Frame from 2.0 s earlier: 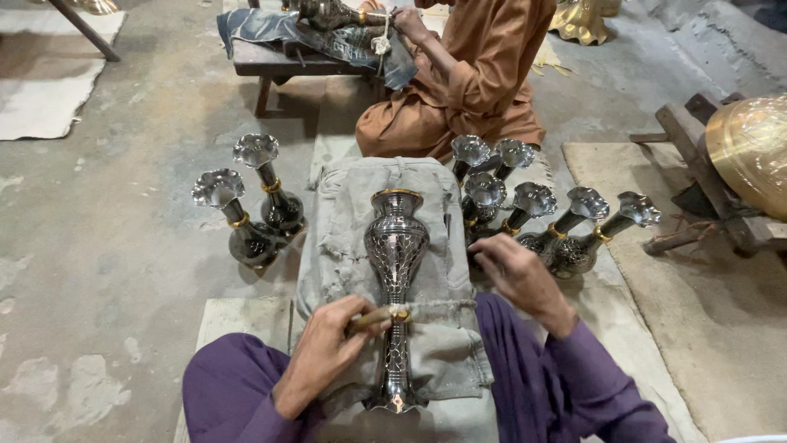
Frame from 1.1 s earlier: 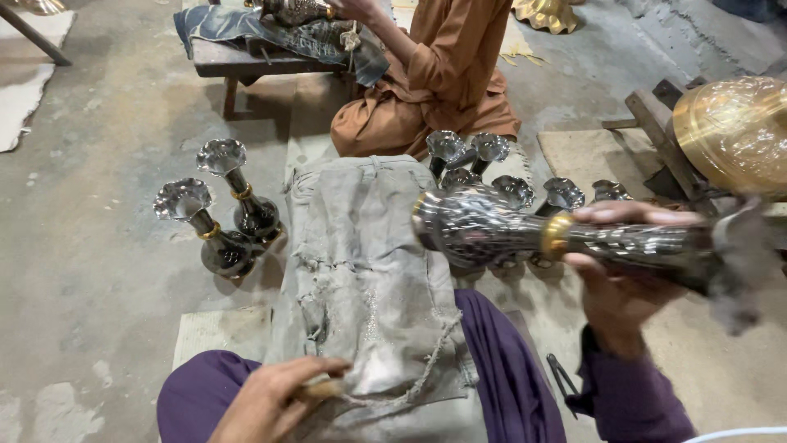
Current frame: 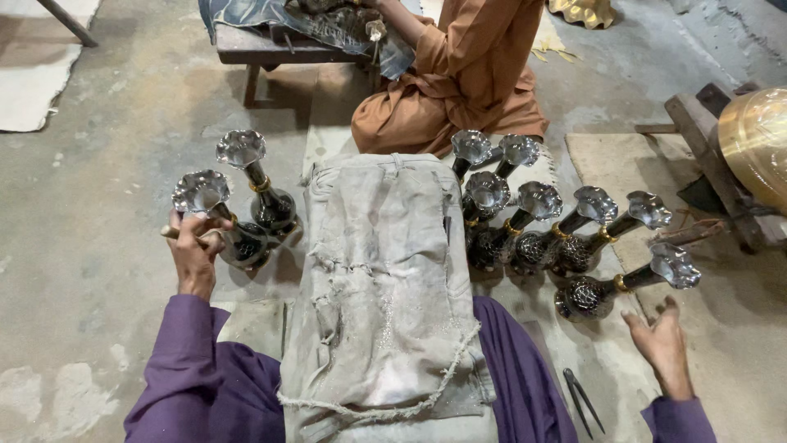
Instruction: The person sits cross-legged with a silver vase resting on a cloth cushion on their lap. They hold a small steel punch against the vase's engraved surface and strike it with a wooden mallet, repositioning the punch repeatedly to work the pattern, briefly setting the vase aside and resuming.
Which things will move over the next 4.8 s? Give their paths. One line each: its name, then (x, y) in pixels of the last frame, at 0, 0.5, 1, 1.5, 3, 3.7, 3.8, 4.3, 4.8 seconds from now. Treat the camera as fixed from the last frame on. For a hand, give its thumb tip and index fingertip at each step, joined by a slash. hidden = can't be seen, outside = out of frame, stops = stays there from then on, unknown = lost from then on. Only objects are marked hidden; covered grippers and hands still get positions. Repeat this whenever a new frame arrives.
engraved silver vase with gold bands: (230, 228) (206, 261) (373, 247) (392, 284) (391, 323) (391, 339) stops
small engraving punch: (184, 234) (129, 270) (341, 384) (343, 441) hidden (300, 435) (288, 410) (292, 368) (274, 393)
thin grey rope: (396, 412) (396, 412) (409, 420) hidden (425, 322) (420, 336) (420, 341) (422, 360) (422, 360)
left hand: (205, 191)/(201, 177) (199, 259)/(196, 232) (363, 380)/(381, 327) (374, 413)/(382, 376) (361, 431)/(376, 415) (335, 424)/(330, 399) (318, 397)/(320, 376) (306, 349)/(323, 351) (296, 376)/(301, 392)
right hand: (619, 305)/(671, 286) (497, 377)/(482, 345) (474, 388)/(475, 369) unknown

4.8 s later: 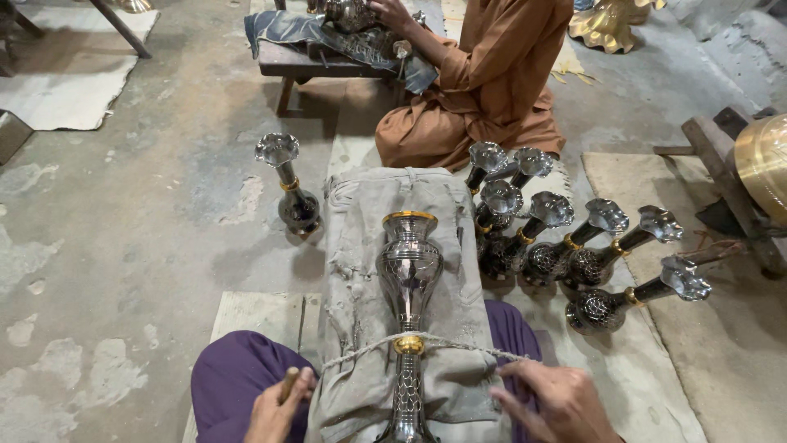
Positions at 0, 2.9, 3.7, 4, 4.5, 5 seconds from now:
small engraving punch: (288, 385) outside (372, 229) (402, 227) (411, 230) (409, 229)
flat wooden mallet stick: hidden hidden hidden (579, 400) (613, 322) (548, 213)
left hand: (309, 370)/(313, 388) (409, 401)/(422, 346) (394, 263)/(369, 215) (414, 263)/(399, 214) (421, 263)/(407, 218) (422, 261)/(404, 219)
right hand: (484, 386)/(486, 365) (729, 335)/(728, 307) (550, 410)/(545, 387) (559, 407)/(560, 385) (633, 360)/(653, 347) (586, 272)/(593, 222)

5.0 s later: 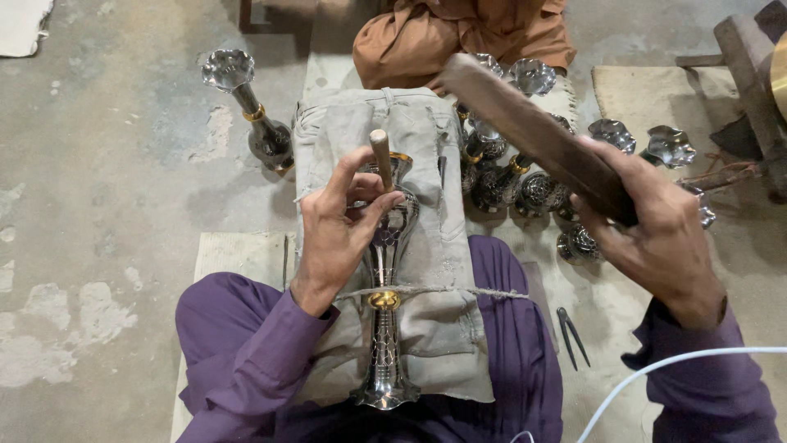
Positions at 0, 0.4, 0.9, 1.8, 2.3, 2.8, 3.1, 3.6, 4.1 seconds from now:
small engraving punch: (384, 161) (383, 166) (403, 158) (450, 175) (468, 200) (436, 158) (438, 162) (407, 165) (381, 175)
flat wooden mallet stick: (541, 138) (459, 123) (472, 114) (548, 159) (606, 208) (504, 215) (532, 155) (481, 125) (441, 129)
left hand: (400, 196)/(377, 150) (402, 196)/(377, 152) (407, 195)/(395, 148) (424, 208)/(454, 158) (423, 210)/(466, 186) (415, 199)/(432, 141) (413, 201)/(435, 145) (407, 198)/(401, 149) (395, 201)/(370, 160)
right hand: (578, 203)/(591, 146) (559, 145)/(527, 79) (564, 151)/(534, 76) (561, 216)/(579, 161) (542, 254)/(572, 208) (537, 253)/(538, 200) (588, 193)/(592, 133) (573, 153)/(545, 83) (555, 150)/(501, 80)

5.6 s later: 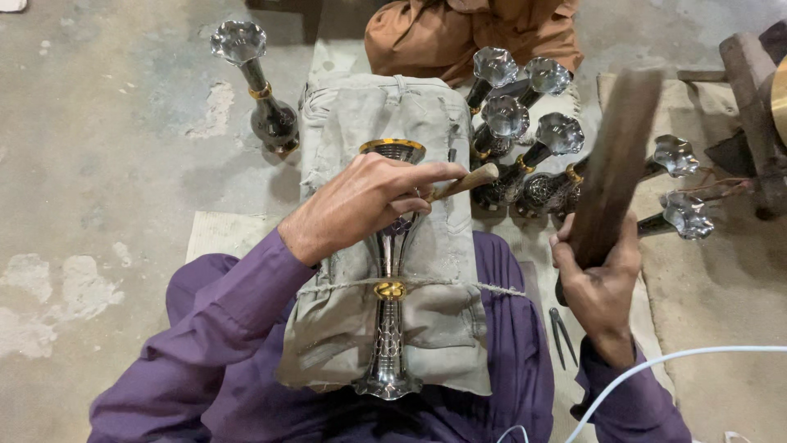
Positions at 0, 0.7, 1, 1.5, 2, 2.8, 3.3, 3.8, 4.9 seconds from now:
small engraving punch: (462, 185) (473, 208) (444, 160) (451, 163) (426, 154) (393, 169) (406, 172) (451, 185) (465, 217)
flat wooden mallet stick: (611, 176) (607, 240) (546, 208) (605, 138) (539, 98) (427, 72) (437, 88) (547, 134) (557, 235)
left hand: (429, 212)/(464, 163) (427, 203)/(477, 191) (422, 198)/(447, 147) (422, 200)/(453, 144) (417, 197)/(420, 143) (403, 197)/(384, 155) (407, 201)/(398, 155) (423, 215)/(448, 168) (426, 221)/(467, 199)
right hand: (559, 238)/(582, 208) (543, 256)/(569, 237) (538, 261)/(554, 220) (583, 217)/(617, 170) (582, 174)/(583, 101) (529, 150)/(493, 80) (538, 160)/(521, 103) (553, 200)/(568, 170) (554, 247)/(577, 232)

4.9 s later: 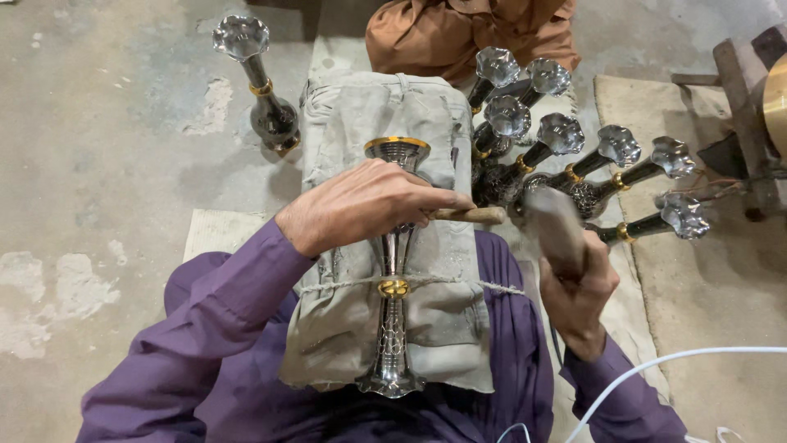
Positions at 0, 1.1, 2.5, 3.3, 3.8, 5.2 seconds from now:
small engraving punch: (469, 215) (452, 178) (382, 179) (414, 181) (446, 193) (453, 185)
flat wooden mallet stick: (557, 234) (584, 156) (423, 119) (482, 103) (538, 151) (602, 149)
left hand: (430, 220)/(471, 198) (421, 207)/(452, 159) (398, 206)/(378, 164) (406, 210)/(406, 164) (419, 220)/(444, 180) (420, 210)/(457, 165)
right hand: (554, 246)/(577, 231) (581, 211)/(603, 156) (548, 157)/(517, 95) (554, 171)/(549, 123) (560, 216)/(573, 185) (584, 216)/(604, 165)

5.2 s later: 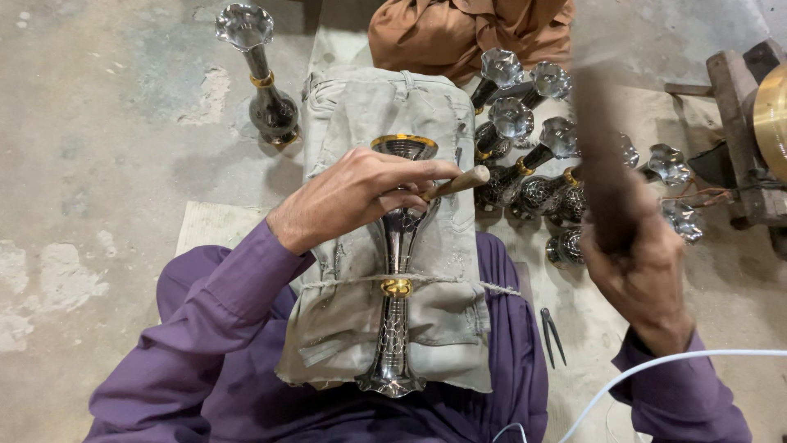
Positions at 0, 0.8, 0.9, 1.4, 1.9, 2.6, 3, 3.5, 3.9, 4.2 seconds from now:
small engraving punch: (456, 185) (444, 182) (444, 184) (435, 183) (406, 177) (367, 194) (378, 206) (393, 198) (417, 201) (434, 204)
flat wooden mallet stick: (604, 154) (521, 178) (537, 155) (551, 117) (482, 104) (378, 142) (418, 168) (423, 162) (468, 171) (524, 170)
left hand: (423, 209)/(462, 165) (419, 213)/(446, 168) (419, 211)/(444, 167) (410, 212)/(427, 166) (402, 206)/(398, 159) (391, 211)/(367, 181) (389, 214)/(361, 181) (400, 214)/(391, 183) (405, 219)/(413, 179) (410, 226)/(434, 192)
right hand: (583, 220)/(606, 170) (576, 216)/(593, 166) (582, 211)/(604, 159) (594, 186)/(594, 133) (573, 168)/(559, 111) (514, 147)/(460, 102) (505, 150)/(445, 110) (551, 162)/(513, 116) (562, 178)/(563, 134) (583, 199)/(597, 162)

